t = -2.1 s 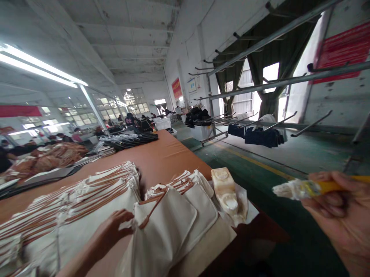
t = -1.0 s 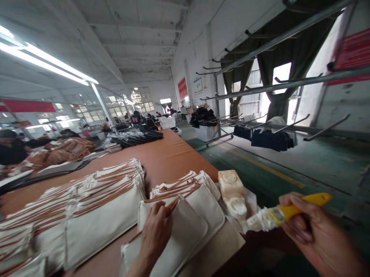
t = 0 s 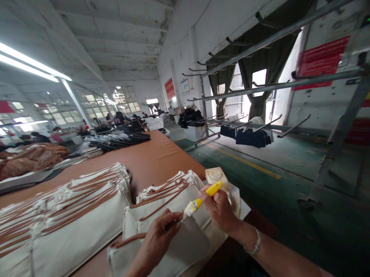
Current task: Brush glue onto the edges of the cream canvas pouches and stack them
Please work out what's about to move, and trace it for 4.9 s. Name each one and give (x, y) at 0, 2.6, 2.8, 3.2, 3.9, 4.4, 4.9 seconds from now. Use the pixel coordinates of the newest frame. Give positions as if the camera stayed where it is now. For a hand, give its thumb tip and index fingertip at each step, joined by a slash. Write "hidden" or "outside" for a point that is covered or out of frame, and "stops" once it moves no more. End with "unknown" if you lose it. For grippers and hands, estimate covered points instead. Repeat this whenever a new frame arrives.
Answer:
yellow-handled glue brush: (200, 201) hidden (234, 201) (250, 207) (263, 214) (258, 208) (232, 189)
cream canvas pouch with brown trim: (171, 250) (78, 236) (89, 228) stops
cream canvas pouch with brown trim: (162, 212) (162, 212) (162, 212) (162, 212) (162, 212) (181, 219) (187, 229)
left hand: (182, 223)/(185, 222) (116, 192)/(112, 192) (157, 190)/(157, 191) (183, 190)/(180, 189) (184, 194)/(179, 194) (187, 190)/(184, 186) (194, 205)/(194, 205)

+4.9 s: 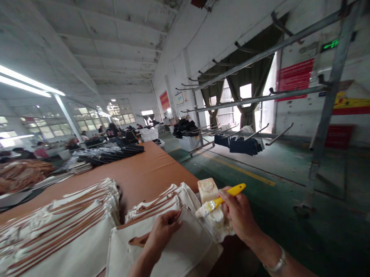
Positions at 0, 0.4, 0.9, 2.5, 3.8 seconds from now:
yellow-handled glue brush: (219, 202) (204, 202) (210, 201) (244, 201) (203, 209)
cream canvas pouch with brown trim: (176, 249) (185, 262) outside outside outside
cream canvas pouch with brown trim: (127, 242) (127, 242) (127, 242) (127, 242) outside
left hand: (184, 221)/(185, 221) (189, 239)/(191, 227) (192, 256)/(190, 258) (98, 274)/(98, 276) (181, 248)/(177, 261)
right hand: (222, 190)/(223, 201) (204, 197)/(205, 204) (208, 193)/(211, 203) (246, 190)/(245, 197) (200, 199)/(201, 209)

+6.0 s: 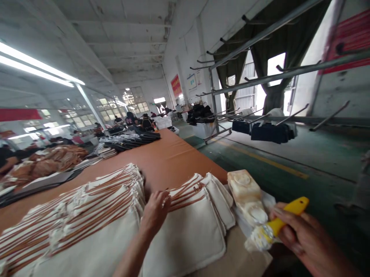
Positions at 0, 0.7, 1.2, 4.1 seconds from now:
yellow-handled glue brush: (275, 226) (288, 220) (288, 229) hidden
cream canvas pouch with brown trim: (185, 235) (209, 259) outside (89, 270)
cream canvas pouch with brown trim: hidden (192, 205) (192, 205) (198, 276)
left hand: (169, 199)/(169, 197) (219, 226)/(216, 231) (250, 267)/outside (205, 224)/(204, 230)
right hand: (278, 210)/(283, 229) (296, 206)/(289, 217) (284, 214)/(282, 229) unknown

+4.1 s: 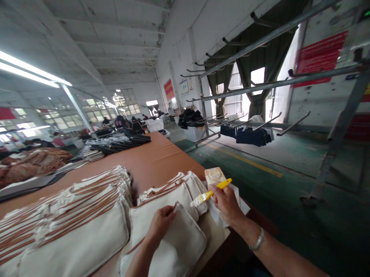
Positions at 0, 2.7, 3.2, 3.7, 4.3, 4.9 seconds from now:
yellow-handled glue brush: hidden hidden (238, 211) (247, 215) (246, 215) (240, 208)
cream canvas pouch with brown trim: (169, 246) (97, 227) stops
cream canvas pouch with brown trim: (153, 214) (153, 214) (153, 214) (177, 222) (173, 220) (179, 224)
left hand: (179, 209)/(178, 216) (138, 209)/(139, 206) (177, 192)/(176, 191) (176, 210)/(174, 214) (187, 197)/(185, 195) (196, 209)/(192, 203)

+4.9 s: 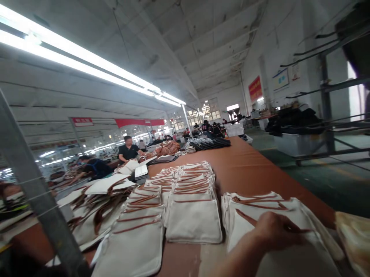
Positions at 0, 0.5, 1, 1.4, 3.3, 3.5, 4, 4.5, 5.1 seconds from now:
cream canvas pouch with brown trim: (280, 246) outside outside outside (199, 207) stops
cream canvas pouch with brown trim: hidden (271, 220) (271, 220) (271, 220) (253, 256) (256, 256) (257, 256) (261, 246) (275, 272)
left hand: (311, 248)/(302, 236) (308, 265)/(306, 267) outside/(319, 276) outside (249, 223)/(247, 224) (250, 224)/(248, 227) (247, 225)/(246, 227) (258, 220)/(252, 226) (276, 240)/(271, 243)

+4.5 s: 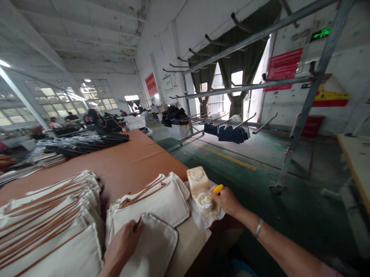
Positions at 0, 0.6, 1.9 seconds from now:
yellow-handled glue brush: (215, 192) (216, 205) (194, 209)
cream canvas pouch with brown trim: (147, 248) (154, 269) outside
left hand: (143, 223)/(138, 236) (152, 236)/(151, 241) (159, 269)/(163, 271)
right hand: (211, 193)/(211, 196) (214, 209)/(213, 211) (192, 202)/(194, 207)

